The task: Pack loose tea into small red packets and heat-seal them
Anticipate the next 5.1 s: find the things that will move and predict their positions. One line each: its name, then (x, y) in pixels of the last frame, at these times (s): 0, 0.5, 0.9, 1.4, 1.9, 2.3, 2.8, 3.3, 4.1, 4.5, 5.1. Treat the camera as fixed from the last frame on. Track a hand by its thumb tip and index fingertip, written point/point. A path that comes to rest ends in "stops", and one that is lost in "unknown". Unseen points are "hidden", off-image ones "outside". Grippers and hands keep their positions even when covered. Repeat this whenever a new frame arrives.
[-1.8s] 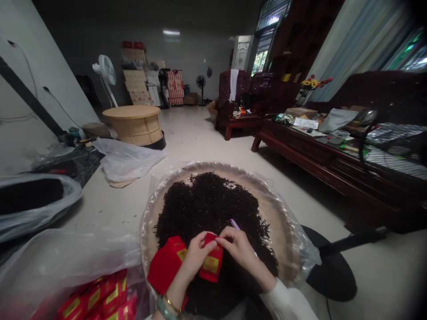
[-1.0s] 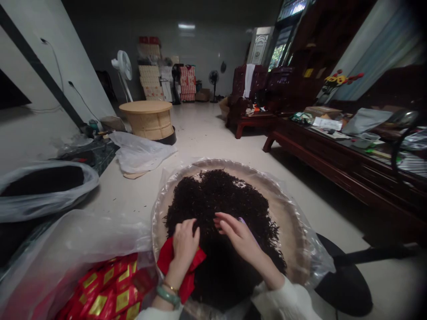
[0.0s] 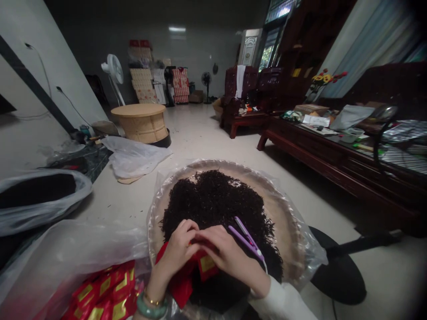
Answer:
red tea packet with gold label: (206, 262) (206, 282) (227, 225) (223, 224) (217, 229) (196, 219) (191, 218) (189, 219) (204, 222) (203, 224) (200, 223)
handful of dark tea leaves: hidden hidden hidden hidden hidden hidden hidden hidden (229, 213) (214, 215) (210, 213)
left hand: (198, 238)/(201, 243) (226, 253)/(211, 254) (210, 225)/(211, 226) (206, 222)/(208, 218) (207, 240)/(216, 221) (196, 225)/(196, 212) (192, 223)/(190, 211) (192, 224)/(190, 212) (206, 229)/(205, 214) (206, 230)/(205, 215) (206, 226)/(202, 212)
right hand: (201, 248)/(192, 239) (201, 280)/(208, 270) (217, 234)/(210, 235) (221, 227)/(208, 227) (214, 225)/(200, 231) (221, 233)/(214, 219) (194, 255)/(193, 227) (202, 241)/(199, 236) (240, 198)/(229, 200) (234, 198)/(213, 199) (223, 210)/(216, 204)

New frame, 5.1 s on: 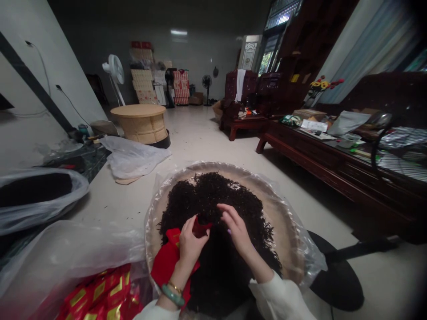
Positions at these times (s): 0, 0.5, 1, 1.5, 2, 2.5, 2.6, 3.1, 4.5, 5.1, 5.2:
red tea packet with gold label: (201, 228) (199, 231) (191, 228) (191, 228) (197, 227) (197, 228) (199, 230) (209, 229) (209, 247) (210, 249) (210, 250)
left hand: (205, 230)/(200, 216) (205, 232)/(195, 213) (195, 226)/(189, 209) (193, 226)/(189, 207) (198, 231)/(195, 209) (201, 228)/(191, 206) (204, 228)/(192, 207) (212, 244)/(210, 236) (217, 252)/(210, 228) (210, 231)/(211, 234) (211, 230)/(212, 238)
right hand: (222, 213)/(215, 207) (208, 238)/(203, 229) (211, 236)/(211, 221) (199, 258)/(196, 241) (210, 226)/(201, 219) (211, 228)/(206, 220) (206, 232)/(204, 225) (215, 222)/(222, 231) (219, 232)/(221, 233) (212, 231)/(214, 235) (212, 230)/(212, 233)

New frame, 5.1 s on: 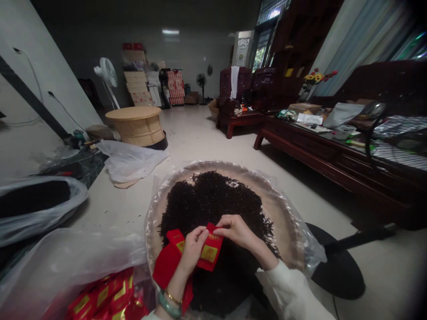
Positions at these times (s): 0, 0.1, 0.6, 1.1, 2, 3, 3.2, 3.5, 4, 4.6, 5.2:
red tea packet with gold label: (210, 248) (210, 250) (213, 246) (209, 243) (214, 256) (212, 258) (212, 258) (212, 259) (212, 260) (211, 260) (210, 255)
purple handheld heat sealer: hidden hidden hidden (241, 233) (225, 234) (224, 232) (223, 232) (223, 232) (222, 233) (221, 233) (226, 227)
left hand: (209, 230)/(211, 233) (210, 229)/(212, 237) (222, 242)/(218, 235) (217, 238)/(213, 233) (212, 227)/(217, 225) (205, 228)/(224, 244) (204, 227)/(225, 244) (203, 227)/(224, 244) (204, 227)/(224, 247) (203, 228)/(224, 247) (202, 228)/(220, 247)
right hand: (211, 230)/(213, 234) (211, 230)/(212, 233) (221, 221)/(221, 218) (241, 238)/(239, 225) (224, 236)/(221, 237) (222, 234)/(219, 233) (221, 234)/(218, 235) (221, 235)/(218, 235) (221, 236)/(218, 236) (220, 236)/(216, 234) (221, 228)/(219, 228)

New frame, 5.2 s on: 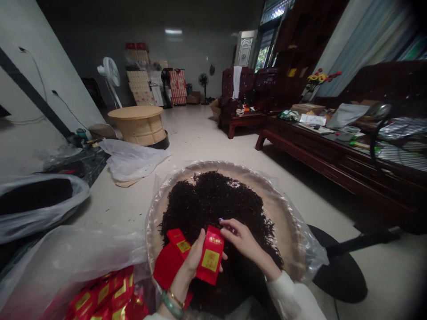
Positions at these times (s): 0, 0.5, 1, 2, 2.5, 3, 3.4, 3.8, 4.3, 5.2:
red tea packet with gold label: (211, 255) (210, 260) (151, 263) hidden hidden hidden hidden hidden hidden hidden
red tea packet with gold label: (179, 243) (179, 243) (185, 247) (199, 260) (193, 288) (206, 237) (209, 234) (200, 232) (177, 226) (187, 227)
purple handheld heat sealer: (228, 228) (241, 243) stops
left hand: (204, 228)/(221, 248) (211, 232)/(207, 244) (195, 231)/(196, 225) (197, 234)/(201, 238) (213, 251)/(211, 252) (196, 224)/(202, 233) (204, 246)/(208, 224) (192, 241)/(198, 222) (180, 228)/(173, 217) (189, 230)/(183, 216)
right hand: (222, 229)/(220, 228) (216, 238)/(216, 250) (204, 235)/(194, 226) (202, 243)/(189, 228) (194, 283)/(197, 274) (209, 245)/(198, 238) (210, 225)/(197, 233) (211, 214)/(194, 230) (184, 236)/(185, 215) (214, 231)/(207, 225)

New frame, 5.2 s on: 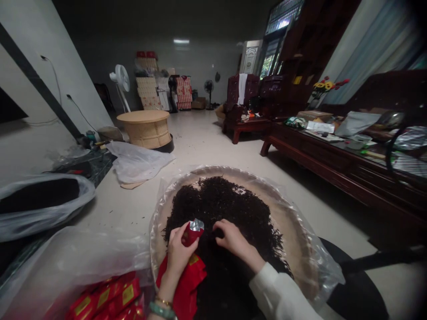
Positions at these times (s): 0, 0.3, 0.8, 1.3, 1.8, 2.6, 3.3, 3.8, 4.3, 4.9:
red tea packet with gold label: (193, 233) (205, 233) (206, 232) (208, 237) (205, 238) (216, 240) (215, 252) (220, 251) (213, 251) (213, 253)
purple handheld heat sealer: (255, 256) (255, 256) (255, 256) (255, 256) (255, 256) (255, 256) (255, 256) (255, 256) (255, 256) (247, 238)
handful of dark tea leaves: (218, 233) (228, 215) (213, 221) hidden hidden hidden hidden hidden hidden hidden
left hand: (194, 237)/(188, 222) (204, 239)/(201, 222) (206, 239)/(202, 221) (208, 242)/(202, 225) (207, 242)/(202, 226) (220, 261)/(219, 247) (223, 244)/(220, 236) (231, 268)/(225, 254) (224, 250)/(219, 240) (224, 252)/(220, 244)
right hand: (219, 239)/(213, 232) (221, 218)/(220, 213) (215, 218)/(209, 211) (211, 237)/(205, 217) (211, 238)/(210, 227) (219, 226)/(227, 234) (218, 232)/(222, 238) (216, 232)/(224, 238) (229, 242)/(227, 225) (250, 249)/(246, 238)

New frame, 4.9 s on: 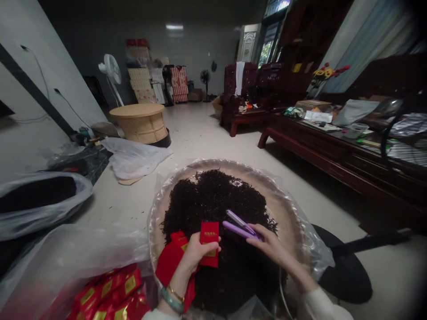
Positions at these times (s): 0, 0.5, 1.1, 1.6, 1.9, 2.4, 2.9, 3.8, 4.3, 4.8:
red tea packet with gold label: (209, 244) (213, 249) (215, 256) (218, 267) (215, 266) (217, 268) (220, 264) (218, 263) stops
purple handheld heat sealer: (242, 228) (231, 233) (233, 238) (229, 241) (230, 239) (228, 242) (230, 239) (231, 239) (231, 238) (233, 236)
left hand: (220, 243)/(217, 236) (224, 249)/(220, 241) (229, 255)/(223, 247) (231, 252)/(228, 242) (226, 248)/(224, 239) (220, 240)/(222, 240) (229, 262)/(227, 253) (227, 248)/(226, 241) (233, 260)/(228, 251) (210, 231)/(227, 249)
right hand: (246, 239)/(242, 229) (235, 244)/(229, 227) (234, 246)/(234, 247) (232, 253)/(231, 248) (232, 250)/(233, 251) (231, 253)/(230, 252) (225, 238)/(226, 248) (224, 240)/(227, 249) (224, 236)/(226, 246) (225, 236)/(227, 246)

